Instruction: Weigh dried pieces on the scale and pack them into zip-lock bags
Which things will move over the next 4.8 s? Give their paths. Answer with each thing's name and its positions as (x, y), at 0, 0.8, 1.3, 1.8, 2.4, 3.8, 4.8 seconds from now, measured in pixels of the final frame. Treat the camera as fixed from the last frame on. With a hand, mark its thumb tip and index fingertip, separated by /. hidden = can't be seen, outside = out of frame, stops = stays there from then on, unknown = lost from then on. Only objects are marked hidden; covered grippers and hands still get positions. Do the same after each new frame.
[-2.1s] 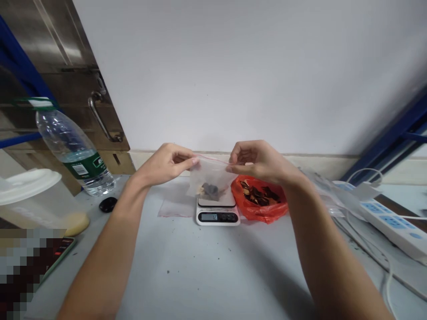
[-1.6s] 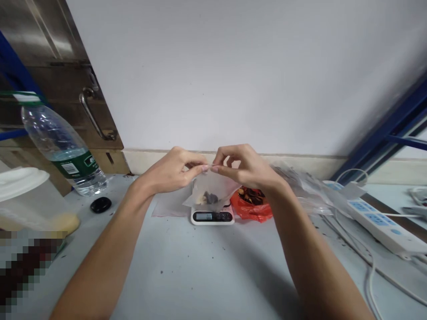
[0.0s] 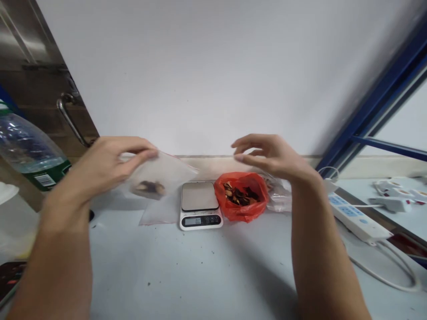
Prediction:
clear zip-lock bag with dried pieces: (156, 178) (293, 187) hidden hidden hidden hidden hidden
left hand: (156, 154)/(156, 161) (255, 197)/(245, 204) (224, 194)/(223, 199) (202, 188)/(199, 192) (179, 197)/(180, 189) (195, 209)/(202, 202) (180, 204)/(182, 198)
right hand: (234, 158)/(231, 155) (288, 190)/(281, 178) (237, 198)/(235, 190) (240, 195)/(237, 198) (204, 197)/(195, 200) (249, 202)/(244, 203) (198, 190)/(197, 188)

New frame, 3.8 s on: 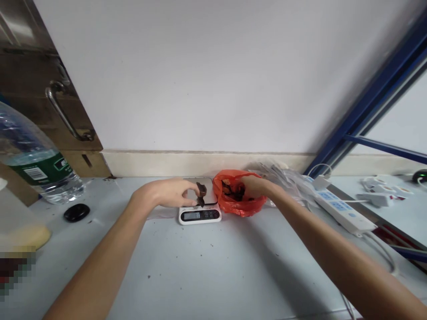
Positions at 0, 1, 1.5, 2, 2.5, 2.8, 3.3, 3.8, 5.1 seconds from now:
clear zip-lock bag: (162, 212) (162, 212) (162, 212) (162, 212) (160, 213) (160, 213) (155, 203) (164, 190) (174, 178)
tan and dark dried slices: hidden hidden hidden hidden hidden hidden (228, 188) (203, 192) (203, 192)
left hand: (195, 203)/(201, 197) (180, 199)/(180, 193) (160, 218)/(163, 213) (166, 223)/(165, 211) (163, 221)/(165, 212) (162, 215)/(166, 215) (157, 201)/(167, 200) (173, 186)/(177, 179) (186, 190)/(183, 160)
right hand: (246, 197)/(242, 198) (196, 186)/(196, 183) (202, 182)/(203, 180) (207, 182)/(206, 179) (234, 194)/(230, 194) (227, 194)/(226, 195) (228, 183)/(224, 178) (210, 185)/(203, 180) (193, 167)/(192, 169)

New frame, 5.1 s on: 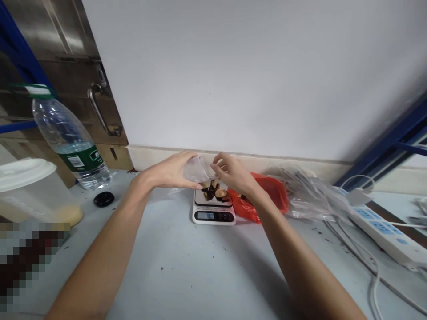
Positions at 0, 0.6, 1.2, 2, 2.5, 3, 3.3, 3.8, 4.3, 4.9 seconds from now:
clear zip-lock bag: (191, 175) (185, 186) (185, 190) (182, 188) (184, 195) (173, 192) (175, 193) (187, 189) (217, 191) (194, 185)
dark dried pieces: (208, 194) (214, 186) (215, 177) hidden hidden hidden hidden hidden hidden hidden
brown dried pieces: (225, 198) (225, 198) (225, 198) (223, 199) (206, 178) hidden hidden hidden hidden hidden
tan and dark dried slices: (220, 193) (218, 183) (217, 176) hidden hidden hidden hidden hidden hidden hidden
left hand: (202, 188)/(200, 158) (199, 197)/(198, 176) (205, 200)/(205, 178) (200, 195)/(197, 173) (202, 203)/(203, 183) (191, 195)/(193, 178) (193, 199)/(193, 180) (204, 195)/(207, 174) (204, 172)/(207, 171) (206, 160)/(203, 165)
right hand: (210, 166)/(209, 168) (221, 192)/(210, 184) (220, 186)/(210, 178) (229, 204)/(220, 195) (211, 178)/(208, 175) (209, 193)/(198, 190) (218, 191)/(207, 193) (211, 172)/(196, 171) (219, 174)/(226, 171) (213, 173)/(214, 169)

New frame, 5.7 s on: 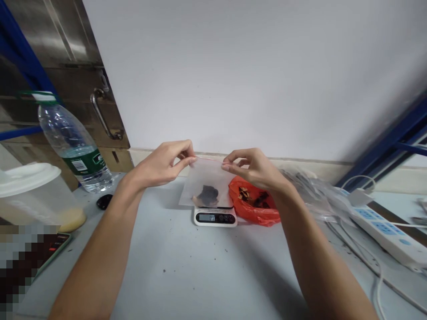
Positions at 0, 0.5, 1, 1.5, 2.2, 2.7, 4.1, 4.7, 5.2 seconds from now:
clear zip-lock bag: (207, 184) (210, 174) (304, 168) (325, 183) (340, 190) (340, 190) (340, 190) (298, 161) (241, 180)
left hand: (196, 159)/(190, 164) (190, 149)/(184, 154) (299, 147)/(296, 151) (286, 187)/(284, 198) (215, 192)/(222, 192) (216, 196)/(215, 202) (241, 209)/(245, 198) (245, 182)/(239, 164) (228, 162)/(210, 173)
right hand: (220, 167)/(222, 172) (244, 160)/(248, 167) (276, 161)/(263, 166) (310, 184)/(301, 172) (258, 191)/(249, 190) (273, 189)/(281, 208) (307, 169)/(308, 163) (296, 156)/(289, 151) (260, 167)/(254, 180)

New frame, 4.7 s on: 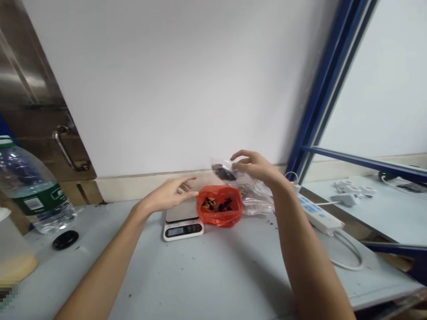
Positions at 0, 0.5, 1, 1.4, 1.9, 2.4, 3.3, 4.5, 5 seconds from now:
clear zip-lock bag: (229, 171) (186, 191) (194, 197) (190, 204) (187, 206) (183, 205) (181, 210) stops
left hand: (198, 193)/(198, 179) (182, 178)/(171, 190) (179, 179)/(177, 176) (201, 200)/(196, 207) (202, 202)/(195, 208) (198, 201)/(195, 206) (195, 205)/(193, 212) (183, 202)/(184, 207) (187, 204)/(189, 210)
right hand: (232, 167)/(229, 164) (204, 179)/(205, 190) (205, 196)/(212, 194) (199, 198)/(206, 196) (194, 201)/(201, 200) (195, 202)/(194, 199) (193, 202)/(202, 195) (202, 198)/(205, 190) (191, 201)/(195, 189)

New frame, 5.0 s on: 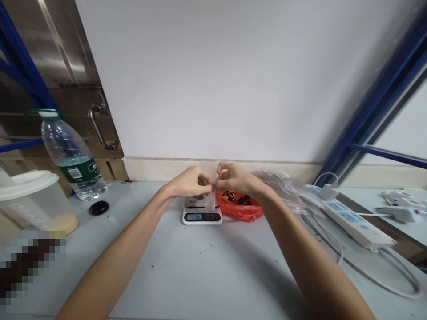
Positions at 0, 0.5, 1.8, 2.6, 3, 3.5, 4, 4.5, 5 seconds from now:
clear zip-lock bag with dried pieces: hidden hidden hidden hidden hidden hidden (288, 188) (304, 185) (248, 174)
clear zip-lock bag: (206, 193) (208, 187) (240, 172) (158, 189) (159, 208) (168, 205) hidden hidden hidden
left hand: (210, 191)/(212, 197) (206, 179)/(208, 184) (233, 162)/(231, 161) (150, 170)/(147, 170) (164, 200)/(162, 198) (206, 193)/(211, 186) (229, 206)/(234, 199) (230, 203)/(234, 196) (244, 168)/(235, 170)
right hand: (215, 188)/(219, 177) (223, 179)/(216, 181) (254, 191)/(248, 178) (177, 192)/(172, 196) (171, 221)/(172, 225) (276, 161)/(267, 156) (299, 195)/(288, 175) (305, 179)/(295, 175) (256, 161)/(246, 162)

